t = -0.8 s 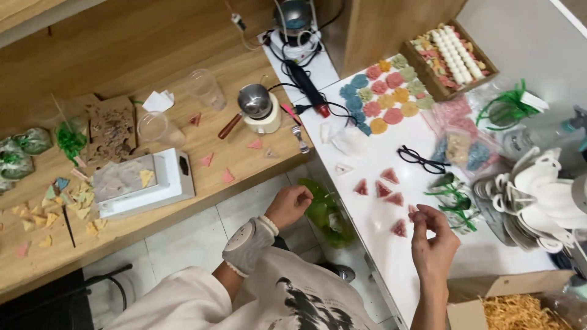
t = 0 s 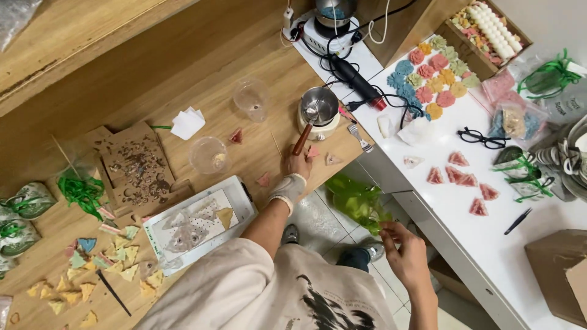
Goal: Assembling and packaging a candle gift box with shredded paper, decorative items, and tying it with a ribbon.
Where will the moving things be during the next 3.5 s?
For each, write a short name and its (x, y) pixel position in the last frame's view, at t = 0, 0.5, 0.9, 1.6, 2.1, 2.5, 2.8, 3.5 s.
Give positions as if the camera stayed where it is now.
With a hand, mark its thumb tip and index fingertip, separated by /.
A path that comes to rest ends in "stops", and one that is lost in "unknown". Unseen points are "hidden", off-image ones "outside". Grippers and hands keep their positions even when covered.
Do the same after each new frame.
pink triangular wax piece: (313, 152) (401, 209) (514, 232) outside (509, 207) (364, 194) (273, 206) (249, 235)
left hand: (311, 159)/(308, 155) (387, 216)/(383, 207) (475, 230)/(481, 204) (582, 221)/(585, 211) (400, 183)/(395, 173) (246, 232)/(243, 225) outside outside
right hand: (382, 232)/(383, 224) (423, 195)/(387, 186) (511, 221)/(481, 205) outside (505, 190)/(486, 180) (371, 169)/(354, 166) (273, 186)/(260, 189) (243, 214)/(231, 221)

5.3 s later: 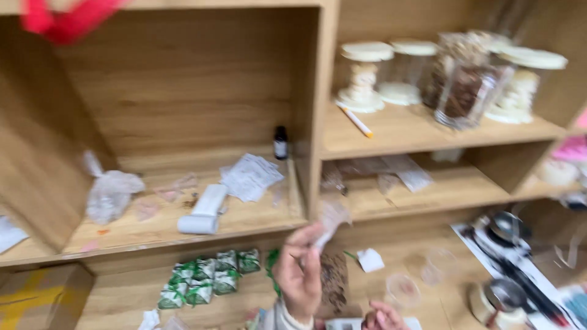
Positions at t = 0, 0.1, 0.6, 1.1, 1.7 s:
small white printed packet: (330, 223) (368, 265) outside outside outside
left hand: (314, 249)/(311, 253) (345, 280)/(347, 276) outside outside outside
right hand: (381, 316)/(374, 300) (397, 324)/(389, 308) outside outside unknown

